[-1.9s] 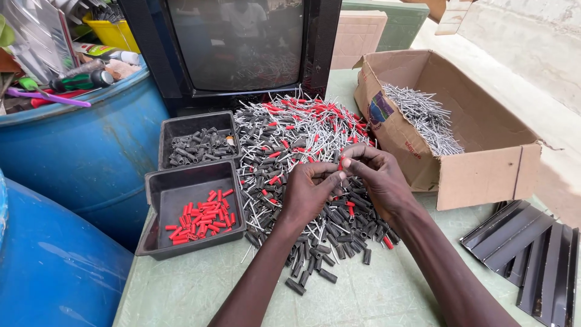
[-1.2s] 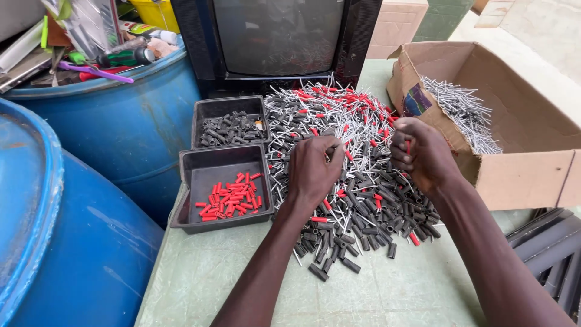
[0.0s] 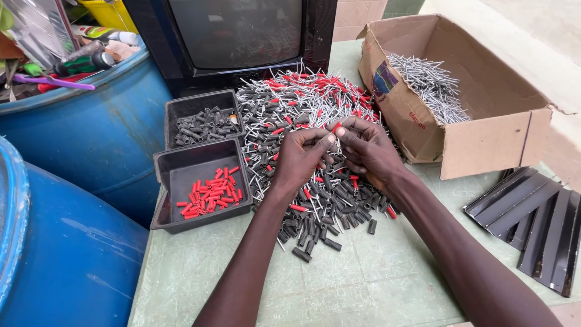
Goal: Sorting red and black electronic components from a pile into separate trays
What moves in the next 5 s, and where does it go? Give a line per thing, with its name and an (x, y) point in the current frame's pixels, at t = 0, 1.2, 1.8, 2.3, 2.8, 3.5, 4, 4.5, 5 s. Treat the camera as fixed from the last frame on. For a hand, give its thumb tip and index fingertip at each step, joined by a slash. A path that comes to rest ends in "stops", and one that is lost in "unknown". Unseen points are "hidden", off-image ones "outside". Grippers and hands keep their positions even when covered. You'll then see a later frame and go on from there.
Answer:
left hand: (334, 138)/(339, 136) (309, 132)/(312, 141) (310, 134)/(312, 121) (317, 124)/(319, 132) (328, 124)/(331, 134) (303, 133)/(302, 121) (289, 124)/(300, 114) (320, 133)/(325, 126) (312, 124)/(315, 119)
right hand: (336, 131)/(337, 134) (337, 133)/(336, 138) (335, 130)/(334, 129) (323, 144)/(323, 148) (324, 138)/(326, 154) (323, 157)/(317, 172) (308, 201)/(325, 200) (330, 145)/(323, 151) (324, 152)/(320, 165)

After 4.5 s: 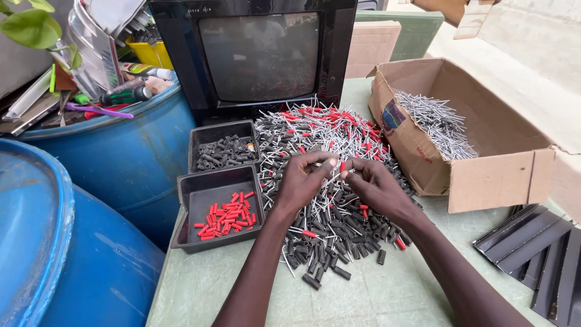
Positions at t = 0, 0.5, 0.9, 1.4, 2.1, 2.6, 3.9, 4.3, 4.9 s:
left hand: (333, 161)/(338, 156) (326, 153)/(328, 149) (336, 163)/(340, 162) (334, 160)/(331, 163) (333, 164)/(337, 153) (321, 162)/(332, 158) (312, 151)/(318, 152) (346, 173)/(347, 161) (341, 165)/(342, 165)
right hand: (342, 173)/(335, 178) (336, 180)/(333, 191) (347, 161)/(342, 165) (366, 149)/(368, 161) (352, 161)/(350, 162) (336, 122)/(318, 124) (341, 167)/(336, 164) (348, 165)/(344, 168) (341, 173)/(339, 177)

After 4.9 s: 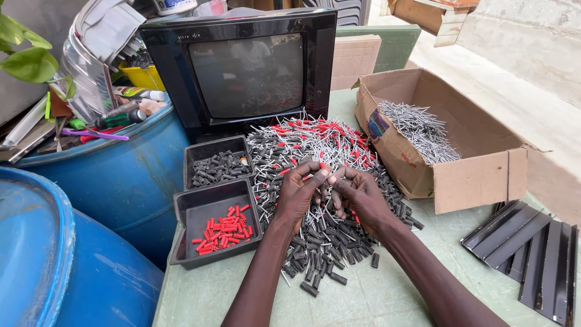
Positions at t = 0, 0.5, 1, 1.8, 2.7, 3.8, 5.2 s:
left hand: (328, 170)/(329, 170) (295, 156)/(304, 157) (317, 164)/(325, 163) (333, 186)/(328, 196) (325, 184)/(332, 171) (353, 204)/(363, 208) (350, 184)/(354, 187)
right hand: (328, 177)/(327, 182) (323, 180)/(321, 186) (337, 169)/(329, 171) (337, 173)/(334, 172) (405, 143)/(403, 140) (365, 178)/(367, 178) (345, 173)/(347, 179)

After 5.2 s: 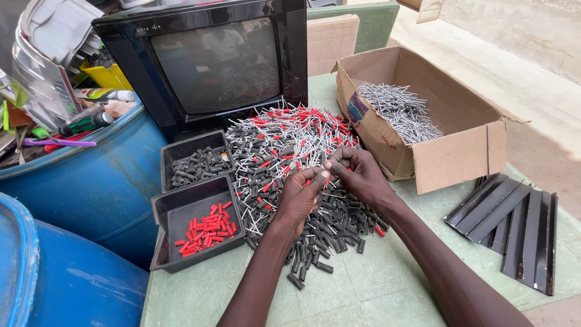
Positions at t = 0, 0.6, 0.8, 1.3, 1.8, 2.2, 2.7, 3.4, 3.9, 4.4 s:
handful of red plastic sleeves: hidden hidden hidden hidden hidden (331, 180) (274, 193) (190, 211) hidden hidden
bunch of thin silver metal pins: hidden hidden hidden hidden hidden hidden (296, 150) (289, 155) (271, 152) hidden
left hand: (329, 173)/(334, 176) (320, 166)/(326, 167) (320, 168)/(327, 170) (324, 169)/(326, 174) (335, 176)/(340, 182) (327, 170)/(328, 160) (275, 151)/(302, 133) (251, 153)/(278, 138) (271, 153)/(273, 138) (294, 188)/(295, 173)
right hand: (324, 163)/(326, 168) (348, 137)/(349, 143) (338, 146)/(328, 146) (326, 164)/(325, 162) (343, 152)/(340, 145) (328, 154)/(313, 171) (300, 179)/(302, 174) (186, 224)/(184, 217) (292, 140)/(289, 130) (327, 167)/(318, 155)

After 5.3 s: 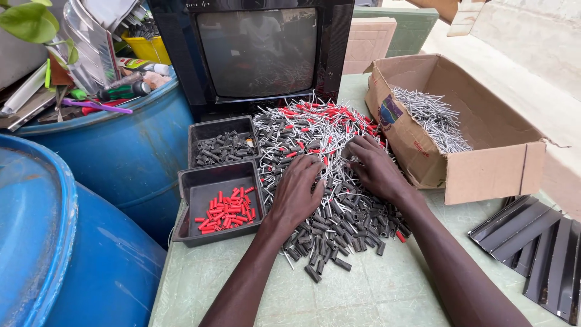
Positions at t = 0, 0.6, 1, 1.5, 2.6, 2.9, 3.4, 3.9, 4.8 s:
bunch of thin silver metal pins: hidden (319, 159) (303, 151) (317, 158) hidden hidden hidden hidden hidden
left hand: (322, 182)/(326, 169) (317, 161)/(322, 157) (303, 150)/(308, 148) (316, 166)/(320, 157) (308, 167)/(321, 157) (310, 168)/(322, 159) (314, 171)/(323, 160) (320, 175)/(328, 160) (322, 168)/(326, 154)
right hand: (346, 166)/(346, 160) (328, 173)/(322, 157) (339, 163)/(332, 161) (329, 144)/(323, 142) (327, 185)/(328, 173) (327, 169)/(329, 167) (333, 177)/(332, 169) (331, 182)/(328, 172) (338, 157)/(336, 156)

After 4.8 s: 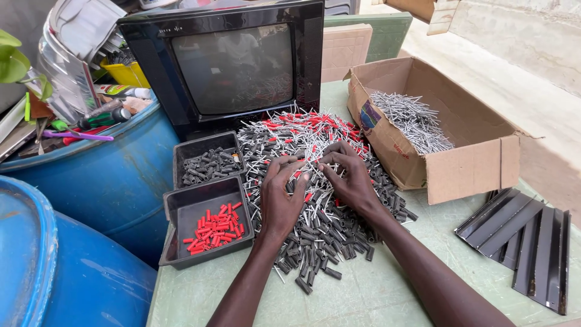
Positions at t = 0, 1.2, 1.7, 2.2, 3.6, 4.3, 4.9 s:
bunch of thin silver metal pins: hidden (310, 160) (310, 167) (314, 183) (289, 172) (295, 192) (289, 196)
left hand: (302, 177)/(305, 164) (290, 164)/(300, 171) (306, 167)/(315, 174) (313, 172)/(316, 174) (288, 170)/(300, 170) (291, 173)/(292, 184) (268, 172)/(288, 171)
right hand: (318, 165)/(316, 164) (324, 162)/(325, 156) (313, 164)/(312, 163) (316, 164)/(315, 168) (296, 189)/(293, 187) (308, 177)/(304, 177) (303, 144)/(295, 143)

